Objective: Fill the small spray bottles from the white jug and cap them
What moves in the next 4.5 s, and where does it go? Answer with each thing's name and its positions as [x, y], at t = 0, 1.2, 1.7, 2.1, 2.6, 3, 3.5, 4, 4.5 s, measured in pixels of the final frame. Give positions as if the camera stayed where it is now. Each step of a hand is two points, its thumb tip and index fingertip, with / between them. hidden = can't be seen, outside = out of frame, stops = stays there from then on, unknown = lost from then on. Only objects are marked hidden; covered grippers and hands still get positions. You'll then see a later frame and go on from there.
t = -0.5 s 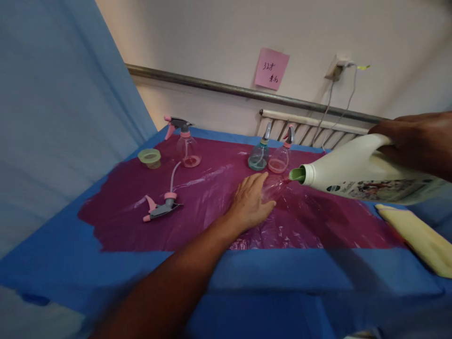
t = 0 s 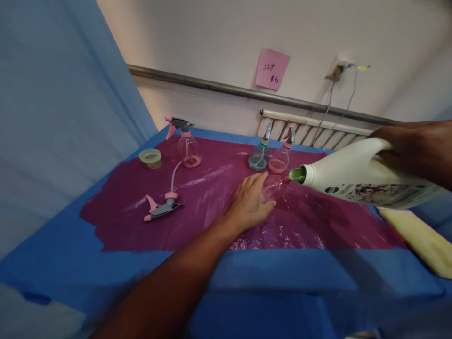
grey and pink spray head with tube: [163, 208] [163, 208] [163, 208] [163, 208] [163, 217] [217, 133] [314, 111] [276, 157] [278, 159]
left hand: [272, 201]/[268, 174] [273, 199]/[260, 170] [278, 205]/[263, 174] unknown

